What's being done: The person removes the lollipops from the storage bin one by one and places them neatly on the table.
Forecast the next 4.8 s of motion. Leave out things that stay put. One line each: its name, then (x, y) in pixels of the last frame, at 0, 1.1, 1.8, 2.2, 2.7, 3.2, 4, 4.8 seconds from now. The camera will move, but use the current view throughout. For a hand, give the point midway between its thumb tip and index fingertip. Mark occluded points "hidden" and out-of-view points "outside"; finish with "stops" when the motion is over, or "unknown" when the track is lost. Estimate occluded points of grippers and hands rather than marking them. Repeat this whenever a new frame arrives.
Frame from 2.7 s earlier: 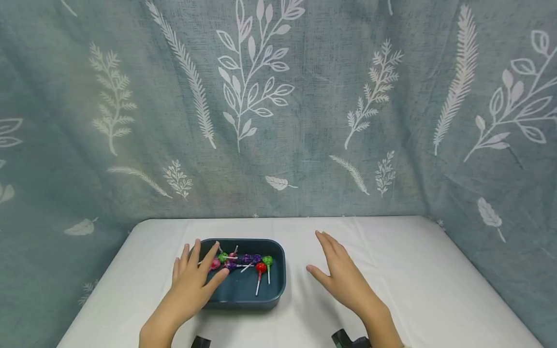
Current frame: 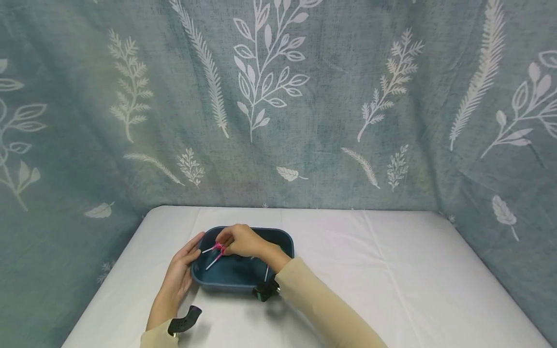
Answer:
pink lollipop: (223, 250) (224, 253) (222, 257) (224, 254) (234, 247) (259, 242) (297, 239) (314, 245)
right hand: (229, 245) (232, 249) (230, 254) (232, 251) (240, 247) (266, 239) (301, 236) (317, 244)

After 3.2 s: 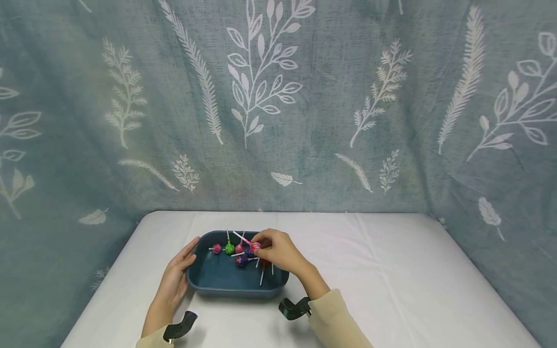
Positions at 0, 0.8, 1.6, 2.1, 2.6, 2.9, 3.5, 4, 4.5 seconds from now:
pink lollipop: (254, 246) (292, 243) (308, 249) (316, 251) (316, 255) (316, 258) stops
right hand: (261, 244) (295, 241) (312, 248) (320, 248) (321, 250) (321, 253) (321, 256) stops

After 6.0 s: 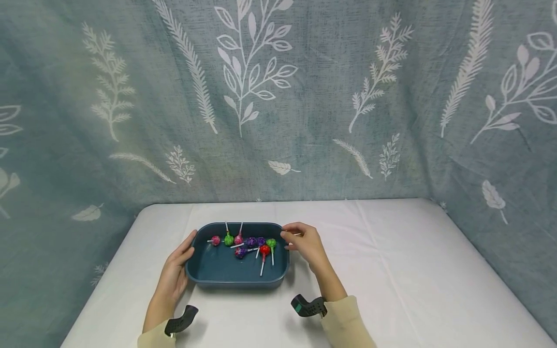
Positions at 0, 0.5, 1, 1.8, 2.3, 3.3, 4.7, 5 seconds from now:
purple lollipop: (241, 252) (241, 252) (241, 252) (241, 252) (241, 252) (240, 256) (240, 272) (239, 273)
right hand: (289, 228) (269, 226) (256, 220) (250, 234) (250, 241) (250, 251) (251, 254) (249, 260)

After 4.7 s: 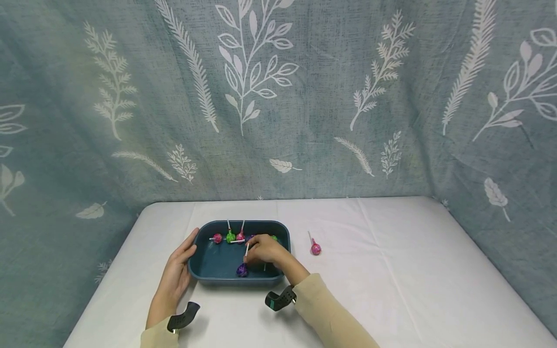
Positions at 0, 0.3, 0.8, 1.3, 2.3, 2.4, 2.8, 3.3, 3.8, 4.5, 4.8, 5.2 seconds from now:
purple lollipop: (242, 270) (241, 270) (240, 270) (241, 267) (254, 254) (258, 253) (261, 258) (267, 267) (267, 267) (267, 258) (267, 255) (266, 249)
right hand: (252, 252) (251, 257) (248, 260) (248, 257) (259, 244) (261, 242) (270, 243) (269, 250) (267, 249) (268, 260) (264, 254) (269, 239)

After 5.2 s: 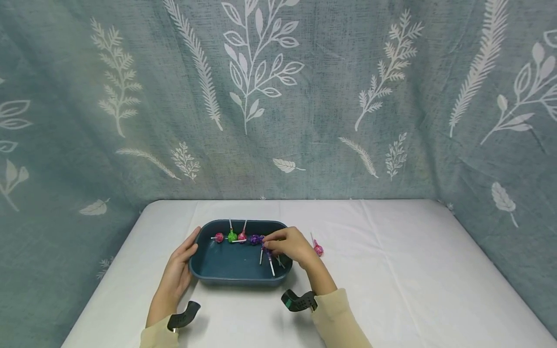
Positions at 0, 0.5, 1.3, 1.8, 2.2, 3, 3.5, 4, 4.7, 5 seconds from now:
purple lollipop: (268, 249) (279, 243) (294, 235) (310, 230) (321, 231) (329, 248) stops
right hand: (271, 239) (284, 233) (303, 229) (319, 226) (330, 228) (336, 242) stops

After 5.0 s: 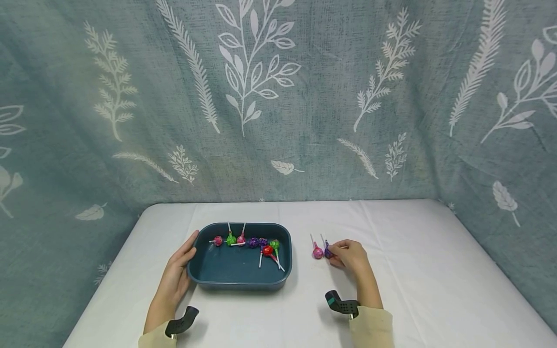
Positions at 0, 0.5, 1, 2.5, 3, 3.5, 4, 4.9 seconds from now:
right hand: (336, 246) (336, 248) (340, 244) (301, 233) (274, 235) (262, 234) (258, 241) (253, 249)

